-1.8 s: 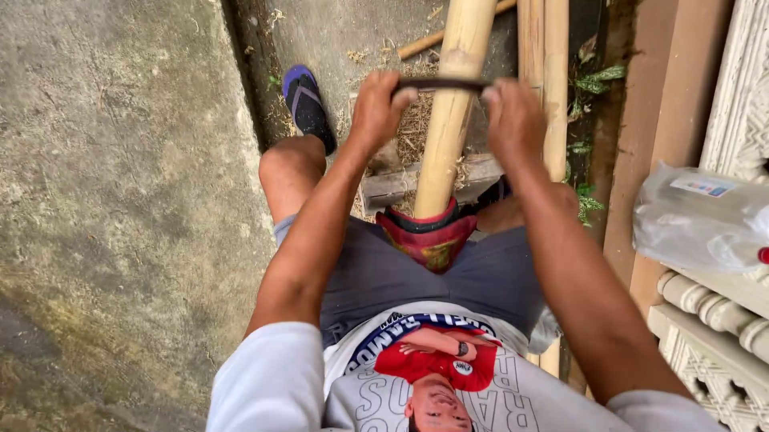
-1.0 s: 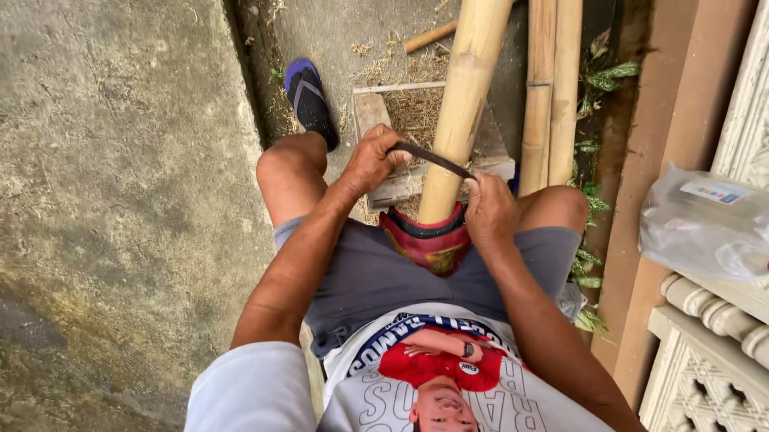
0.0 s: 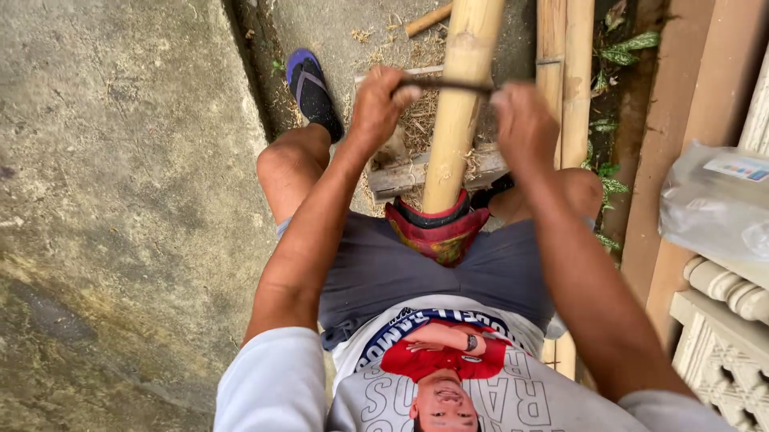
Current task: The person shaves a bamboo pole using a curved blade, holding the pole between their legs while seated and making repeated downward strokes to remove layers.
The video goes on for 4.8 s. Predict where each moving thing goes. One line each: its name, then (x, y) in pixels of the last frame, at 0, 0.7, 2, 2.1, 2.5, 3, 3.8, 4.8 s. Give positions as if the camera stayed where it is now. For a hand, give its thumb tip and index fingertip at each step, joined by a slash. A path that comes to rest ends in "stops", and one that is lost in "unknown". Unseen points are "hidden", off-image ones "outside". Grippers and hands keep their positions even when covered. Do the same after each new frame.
curved metal blade: (447, 84) (436, 131) (457, 106) (463, 71) (463, 71) (457, 78) (460, 88) (445, 131)
left hand: (419, 91)/(413, 87) (413, 134)/(409, 125) (434, 115)/(421, 111) (436, 101)/(420, 102) (436, 101)/(422, 99) (431, 111)/(417, 111) (428, 115)/(414, 117) (421, 143)/(408, 141)
right hand: (501, 96)/(501, 96) (478, 154)/(484, 153) (494, 93)/(497, 84) (495, 69)/(498, 59) (494, 65)/(496, 56) (496, 74)/(495, 67) (492, 96)/(494, 90) (485, 129)/(487, 124)

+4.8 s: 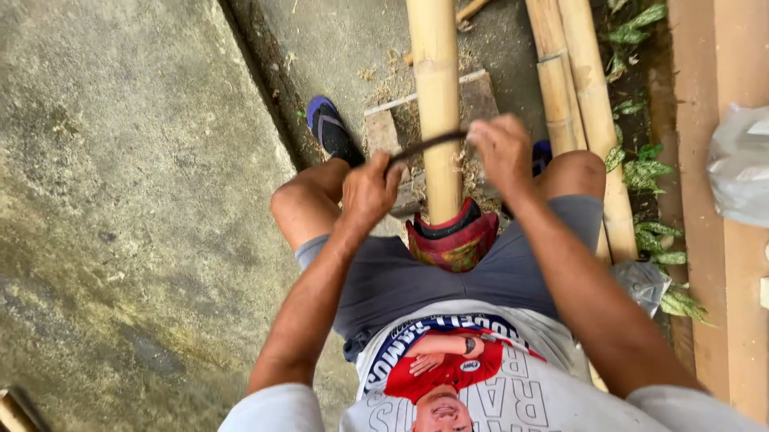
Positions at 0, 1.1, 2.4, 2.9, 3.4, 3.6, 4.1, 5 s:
curved metal blade: (427, 143) (420, 47) (426, 42) (443, 159) (430, 137) (421, 124) (369, 132) (353, 102)
thick bamboo pole: (439, 98) (439, 98) (439, 98) (439, 98) (439, 98) (439, 98) (445, 52) (452, 97)
left hand: (401, 160)/(389, 161) (392, 82)/(381, 90) (398, 81)/(385, 80) (421, 174)/(412, 169) (401, 163)/(395, 166) (402, 154)/(395, 158) (371, 178)/(374, 182) (356, 154)/(360, 161)
right hand: (470, 131)/(471, 126) (471, 39)/(471, 29) (505, 153)/(502, 153) (496, 155)/(494, 155) (510, 149)/(514, 135) (506, 150)/(507, 136) (430, 118)/(484, 65) (434, 62)/(464, 36)

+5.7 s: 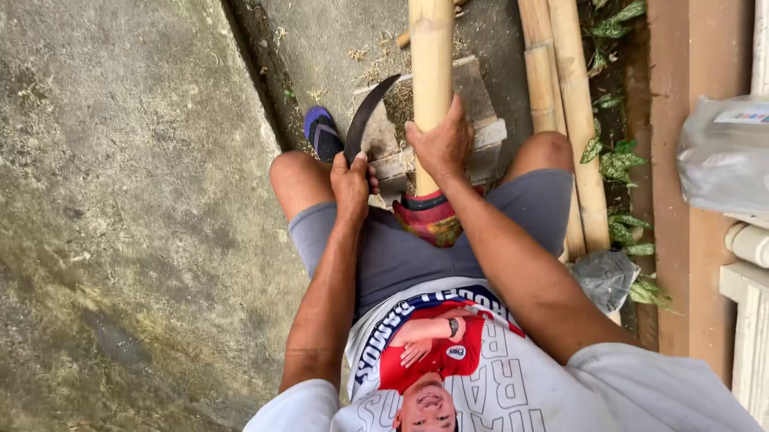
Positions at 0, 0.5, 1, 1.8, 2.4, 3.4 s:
curved metal blade: (365, 109) (374, 133) (376, 146) (383, 169) (425, 157) (434, 156)
thick bamboo pole: (431, 90) (418, 120) (429, 144) (428, 160) (409, 144) (425, 165)
red and black cloth pad: (433, 218) (433, 218) (413, 239) (421, 237) (428, 242) (431, 230)
left hand: (362, 154)/(363, 155) (370, 171)/(372, 172) (372, 186)/(373, 181) (378, 208)/(376, 200) (402, 184)/(382, 168) (431, 165)/(408, 154)
right hand: (411, 128)/(457, 94) (421, 204)/(441, 164) (406, 258)/(455, 220) (410, 247)/(441, 228) (399, 251)/(443, 245) (407, 238)/(429, 236)

